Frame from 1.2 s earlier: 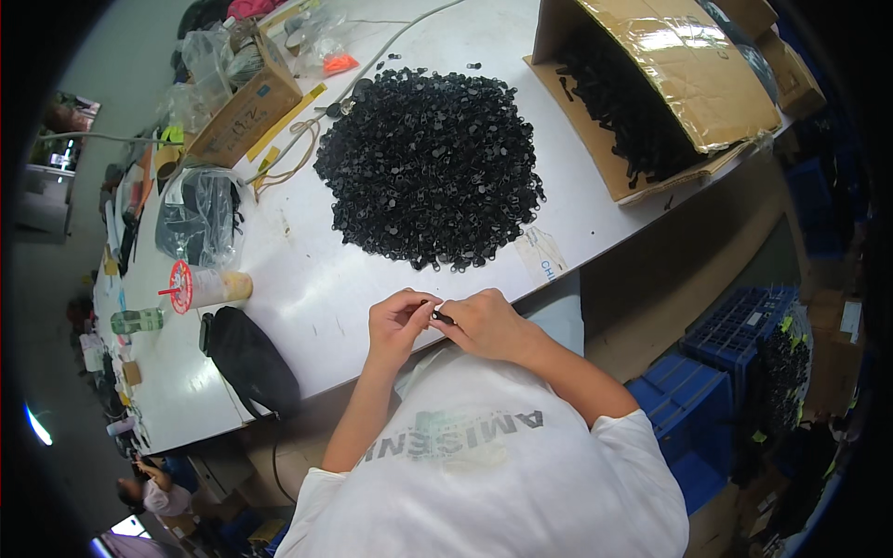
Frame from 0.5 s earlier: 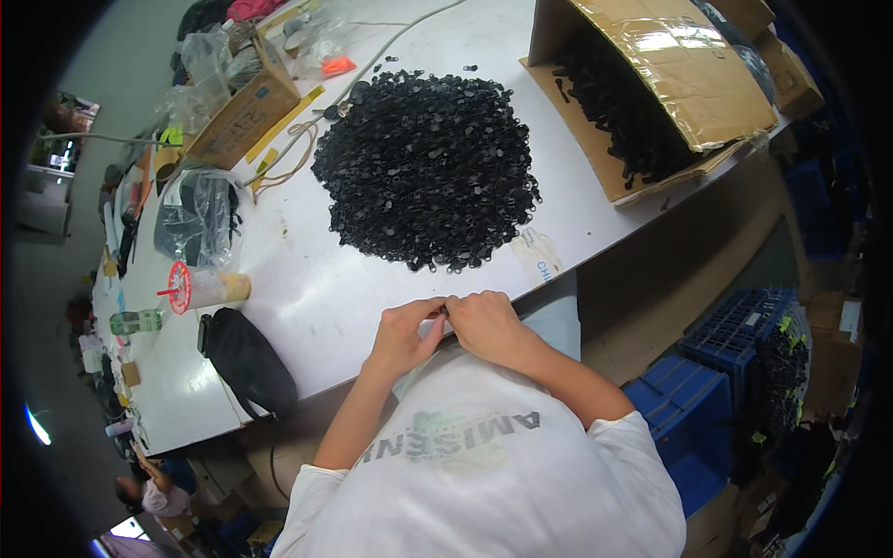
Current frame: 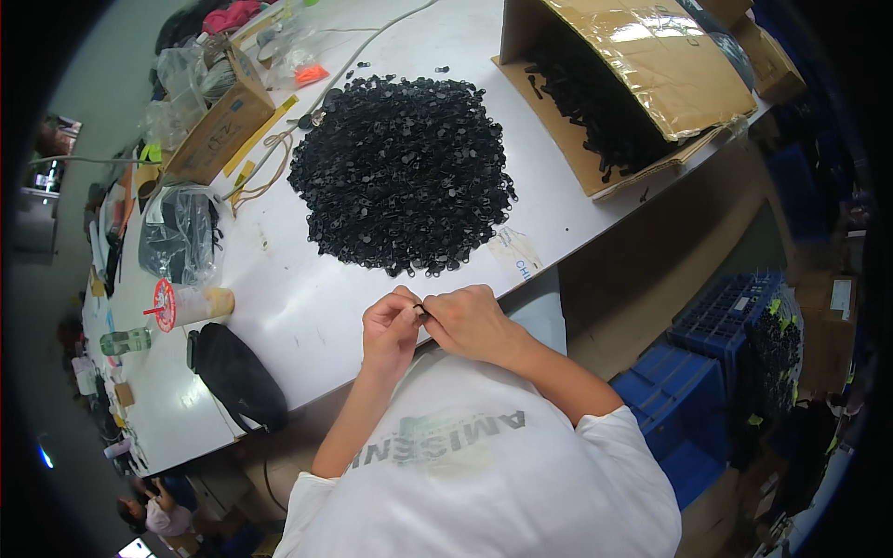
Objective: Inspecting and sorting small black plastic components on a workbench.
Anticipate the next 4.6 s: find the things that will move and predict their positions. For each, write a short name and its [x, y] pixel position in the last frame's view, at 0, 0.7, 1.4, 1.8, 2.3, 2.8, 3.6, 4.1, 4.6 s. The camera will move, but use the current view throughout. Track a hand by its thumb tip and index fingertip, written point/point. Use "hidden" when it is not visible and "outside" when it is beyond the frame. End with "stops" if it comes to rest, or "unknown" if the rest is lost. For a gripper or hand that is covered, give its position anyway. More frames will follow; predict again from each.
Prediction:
small black plastic zipper pull: hidden hidden hidden hidden hidden [362, 262] [374, 280] [397, 309] [426, 355]
left hand: [415, 310]/[415, 311] [411, 325]/[399, 331] [391, 265]/[376, 261] [383, 262]/[371, 262] [366, 255]/[363, 255] [374, 265]/[360, 264] [364, 283]/[364, 281] [386, 311]/[389, 306] [408, 354]/[417, 347]
right hand: [427, 318]/[435, 315] [428, 332]/[444, 329] [485, 234]/[460, 220] [443, 288]/[451, 305] [444, 286]/[445, 300] [433, 298]/[427, 300] [417, 293]/[420, 294] [408, 304]/[406, 299] [432, 349]/[433, 349]

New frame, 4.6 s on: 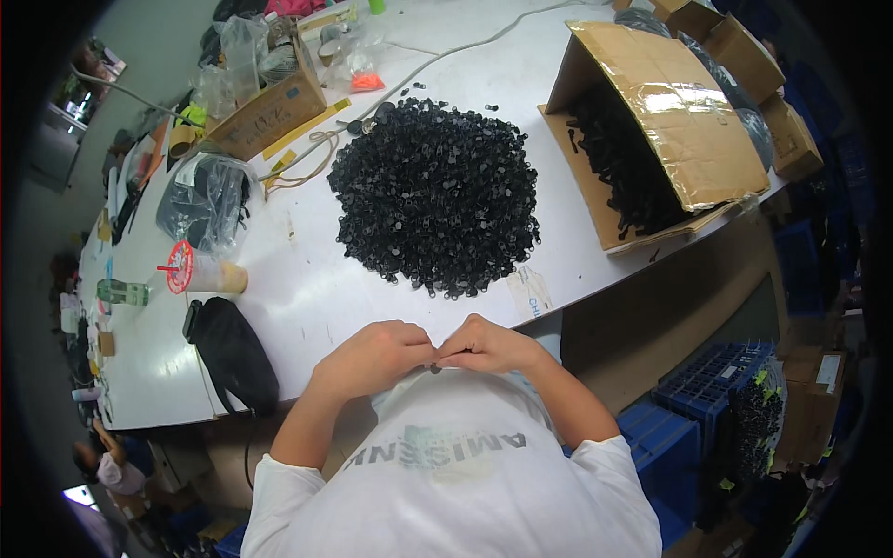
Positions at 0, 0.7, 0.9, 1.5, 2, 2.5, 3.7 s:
small black plastic zipper pull: [435, 368] [444, 335] [436, 334] [446, 332] [455, 330] [462, 334] hidden
left hand: [418, 365]/[429, 359] [440, 326]/[437, 341] [433, 320]/[438, 320] [437, 334]/[445, 322] [442, 324]/[442, 324] [458, 337]/[451, 330] [248, 341]/[207, 266]
right hand: [442, 363]/[442, 365] [449, 351]/[463, 348] [440, 347]/[455, 346] [457, 345]/[451, 334] [448, 335]/[460, 334] [449, 338]/[460, 335] [612, 200]/[608, 176]

